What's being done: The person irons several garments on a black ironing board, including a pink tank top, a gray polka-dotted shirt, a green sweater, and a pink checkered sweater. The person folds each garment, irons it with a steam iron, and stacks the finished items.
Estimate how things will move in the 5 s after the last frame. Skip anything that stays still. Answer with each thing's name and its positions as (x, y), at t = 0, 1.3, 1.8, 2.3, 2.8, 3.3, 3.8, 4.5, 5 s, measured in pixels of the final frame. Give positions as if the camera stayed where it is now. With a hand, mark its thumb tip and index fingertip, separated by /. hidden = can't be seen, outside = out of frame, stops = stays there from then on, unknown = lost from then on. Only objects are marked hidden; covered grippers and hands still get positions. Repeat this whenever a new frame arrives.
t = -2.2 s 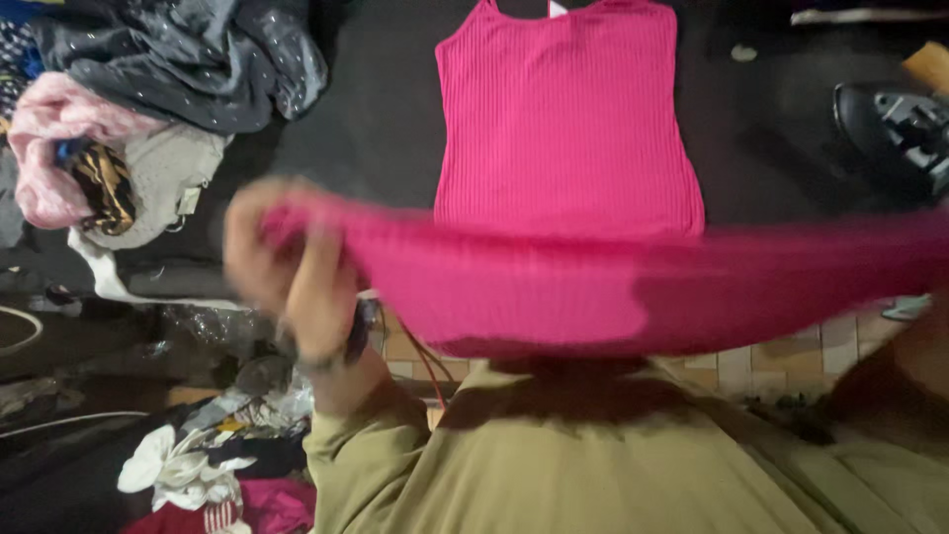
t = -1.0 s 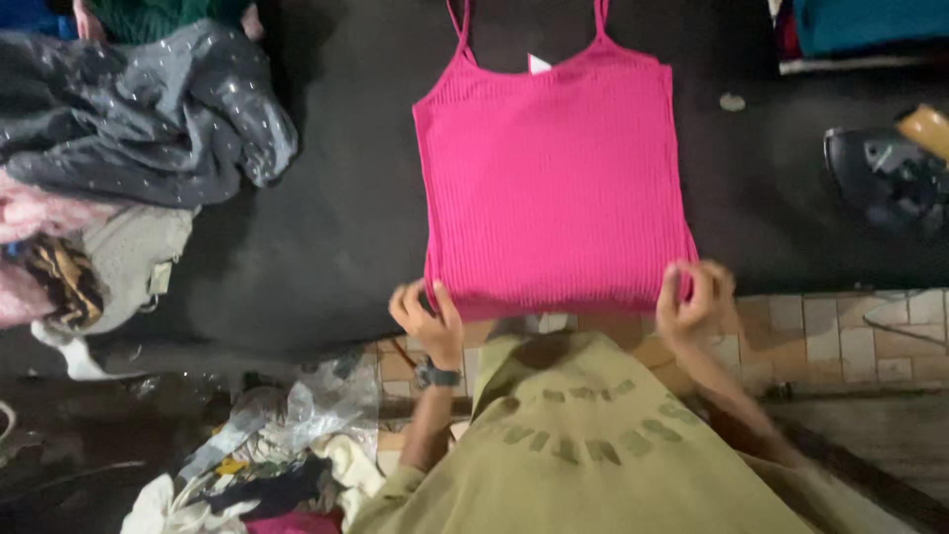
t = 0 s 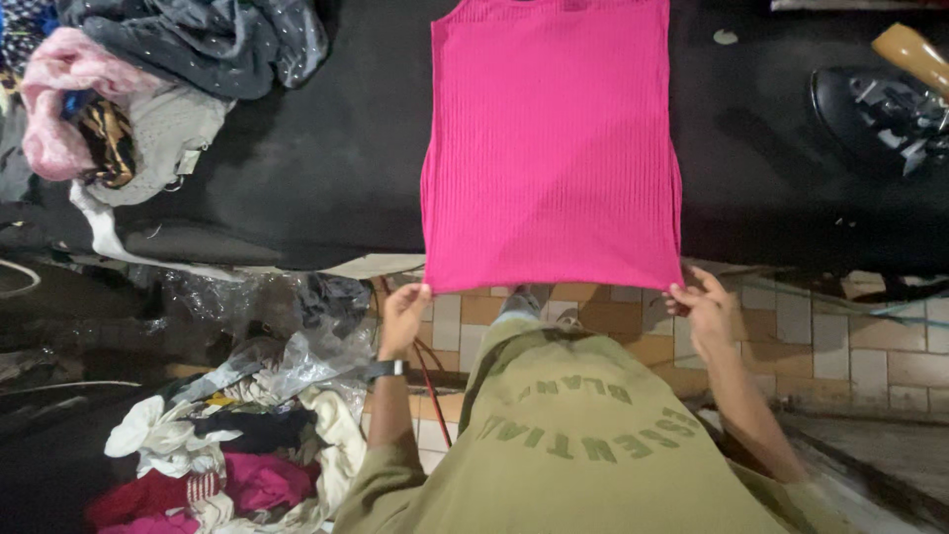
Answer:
pink ribbed tank top: (552, 145) (559, 93) (549, 81) (553, 81) (538, 93) (545, 34) (537, 78) (550, 83) (520, 6)
steam iron with wooden handle: (887, 111) (887, 111) (895, 117) (674, 39) (448, 26) (499, 92) (592, 83) (835, 76) (835, 76)
left hand: (429, 285)/(435, 287) (436, 8)/(429, 16) (433, 135)/(424, 140) (448, 164)/(440, 165) (440, 171)/(428, 172) (441, 105)/(430, 84) (479, 153)/(463, 114) (449, 171)/(440, 179) (555, 113)/(529, 85)
right hand: (673, 281)/(674, 271) outside outside (700, 51)/outside (442, 31)/outside (513, 128)/(473, 76) (608, 127)/(596, 76) (690, 109)/(721, 50) outside

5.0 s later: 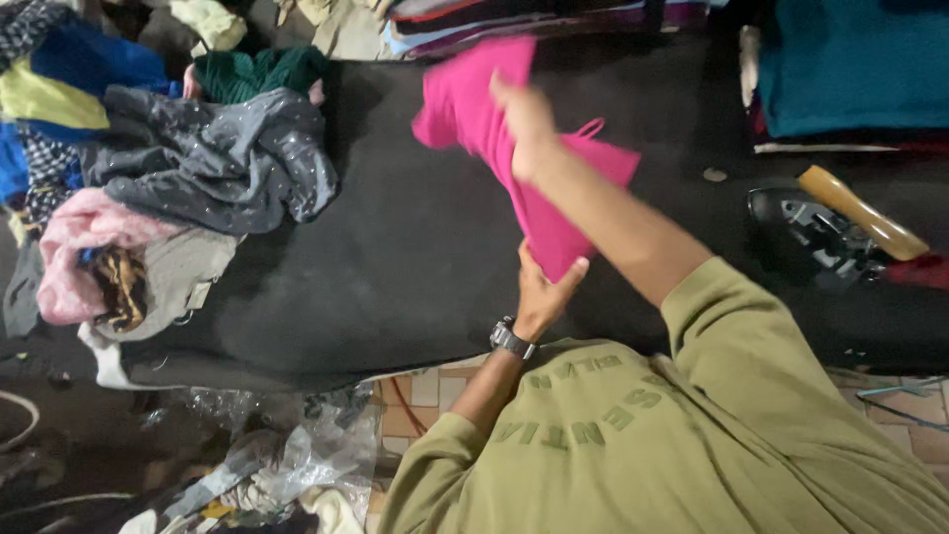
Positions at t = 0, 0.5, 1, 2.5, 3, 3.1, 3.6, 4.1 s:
pink ribbed tank top: (522, 156) (560, 192) (561, 216) (567, 223) (562, 225) (565, 226) (571, 205) (555, 209)
steam iron with wooden handle: (827, 230) (827, 230) (827, 230) (610, 185) (573, 187) (567, 184) (475, 240) (580, 235)
left hand: (560, 247)/(533, 221) (488, 276)/(500, 251) (520, 260)/(507, 229) (484, 312)/(477, 313) (483, 308)/(477, 310) (484, 307)/(479, 309) (470, 323)/(469, 324) (506, 276)/(483, 243)
right hand: (496, 69)/(477, 79) (681, 199)/(678, 191) (617, 231)/(627, 196) (627, 180)/(633, 155) (573, 168)/(582, 145) (572, 170)/(582, 147) (484, 230)/(473, 212) (595, 228)/(578, 212)

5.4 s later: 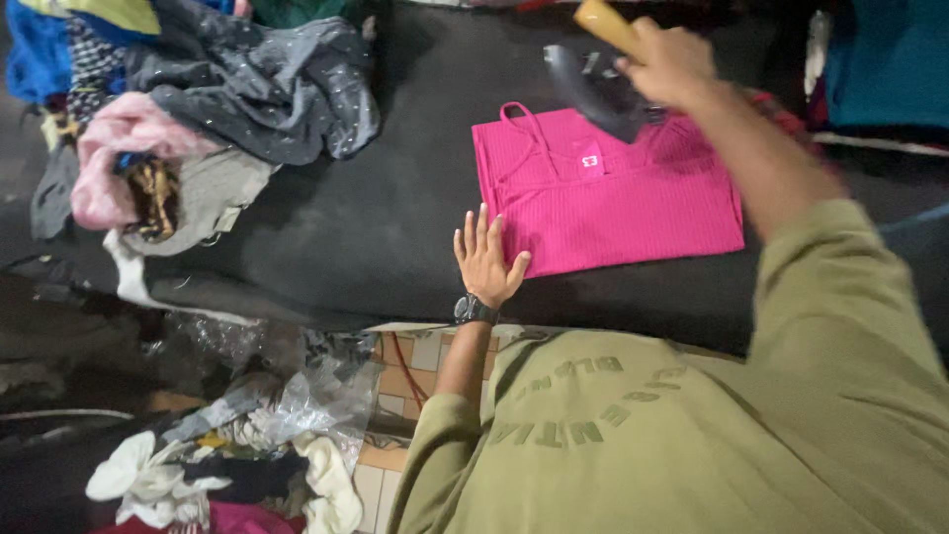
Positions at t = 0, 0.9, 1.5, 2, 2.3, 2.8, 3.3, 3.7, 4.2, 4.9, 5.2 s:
pink ribbed tank top: (608, 190) (600, 193) (598, 179) (596, 191) (586, 192) (803, 196) outside outside outside stops
steam iron with wooden handle: (605, 82) (593, 136) (625, 243) (877, 227) stops
gray polka-dotted shirt: (249, 86) (249, 86) (249, 86) (249, 86) (249, 86) (249, 86) (249, 86) (249, 86) (249, 86) (249, 86) (289, 82)
left hand: (530, 249)/(498, 213) (522, 250)/(495, 211) (541, 244)/(532, 211) (513, 246)/(483, 235) (505, 234)/(502, 242) (635, 106)/(648, 95) outside (849, 127)/(836, 136) (618, 176)/(588, 150) (332, 155)/(302, 128) (374, 100)/(373, 89)
right hand: (609, 63)/(634, 38) (579, 111)/(588, 80) (640, 244)/(626, 229) (809, 212)/(848, 204) (690, 220)/(718, 229) outside outside outside outside (572, 272)/(576, 258) (542, 252)/(549, 241)

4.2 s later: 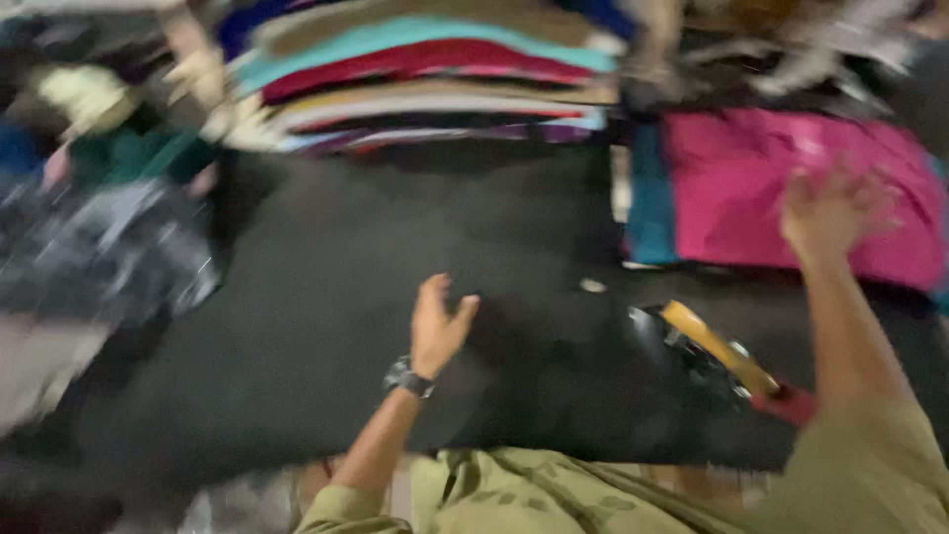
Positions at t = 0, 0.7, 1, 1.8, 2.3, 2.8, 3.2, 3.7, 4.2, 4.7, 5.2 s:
gray polka-dotted shirt: (104, 252) (104, 252) (113, 241) (472, 412) (532, 395) (555, 472) (431, 381) (473, 377) (513, 468) (449, 428) (412, 348)
left hand: (470, 301)/(441, 276) (181, 303)/(140, 283) (199, 265)/(195, 257) (373, 346)/(345, 316) (388, 389)/(388, 355) (317, 497)/(294, 474) (166, 295)/(197, 293) (355, 463)/(380, 441) (514, 349)/(521, 347) (270, 443)/(266, 424) (190, 354)/(154, 359)
right hand: (791, 174)/(843, 151) (435, 404)/(439, 387) (400, 391)/(408, 375) (513, 427)/(545, 412) (556, 400)/(545, 377) (790, 437)/(753, 402) (719, 312)/(679, 288) (478, 397)/(449, 402) outside (492, 421)/(508, 406) (464, 320)/(484, 308)

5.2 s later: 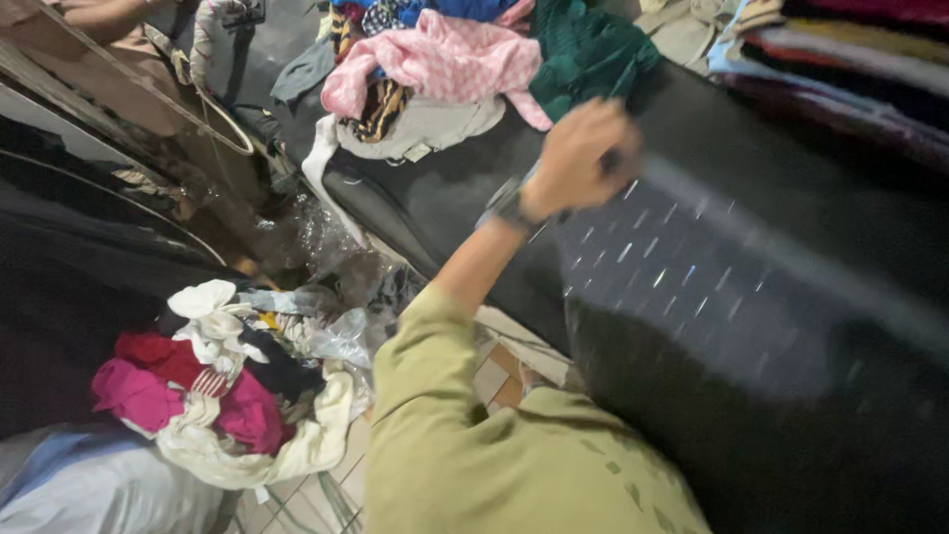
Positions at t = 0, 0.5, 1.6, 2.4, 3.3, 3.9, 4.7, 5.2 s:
gray polka-dotted shirt: (712, 297) (761, 305) (750, 340) (762, 328) (737, 328) (743, 326) (737, 322) (741, 314)
left hand: (638, 164)/(631, 147) (611, 290)/(596, 275) (699, 232)/(698, 208) (666, 247)/(691, 284) (717, 268)/(718, 248) (721, 220)/(708, 217) (728, 228)/(740, 211) (566, 170)/(550, 159)
right hand: (767, 307)/(789, 311) (810, 437)/(859, 453) outside outside (864, 310)/(872, 289) (848, 405)/(851, 390) (838, 292)/(898, 282) (844, 348)/(900, 343)

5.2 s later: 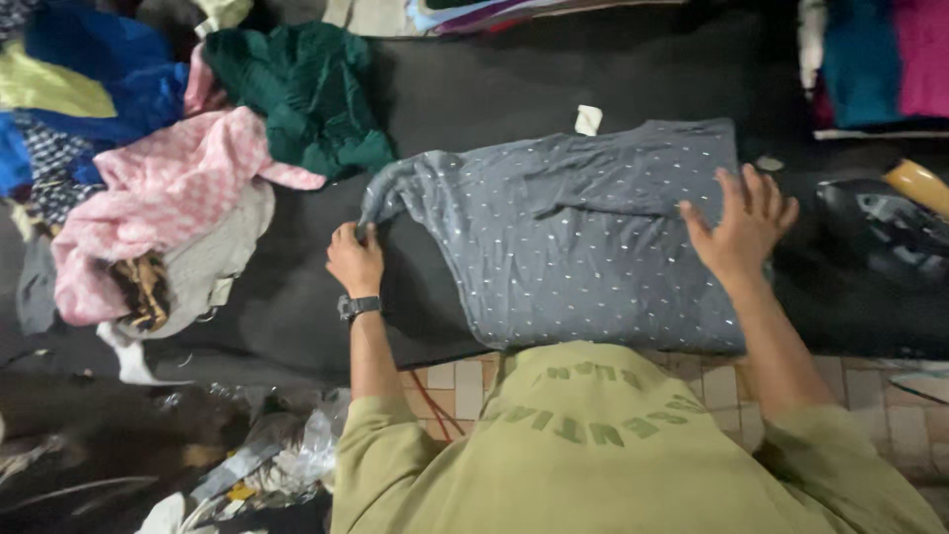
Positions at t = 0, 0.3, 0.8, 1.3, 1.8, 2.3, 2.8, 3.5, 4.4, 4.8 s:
gray polka-dotted shirt: (593, 237) (596, 233) (613, 247) (608, 246) (606, 235) (597, 262) (607, 240) (617, 199) (602, 200) (597, 207)
left hand: (367, 212)/(345, 211) (339, 161)/(340, 166) (494, 170)/(497, 160) (484, 172)/(477, 145) (479, 329)/(460, 326) (526, 392)/(526, 384) (482, 321)/(481, 302) (472, 163)/(464, 187) (469, 264)/(459, 265) (463, 286)/(450, 283)
right hand: (685, 207)/(721, 173) (660, 220)/(666, 204) (632, 206)/(646, 198) (646, 194)/(660, 183) (758, 329)/(765, 335) (689, 368)/(692, 371) (750, 318)/(759, 290) (780, 111)/(792, 102) (756, 243)/(762, 236) (859, 246)/(867, 239)

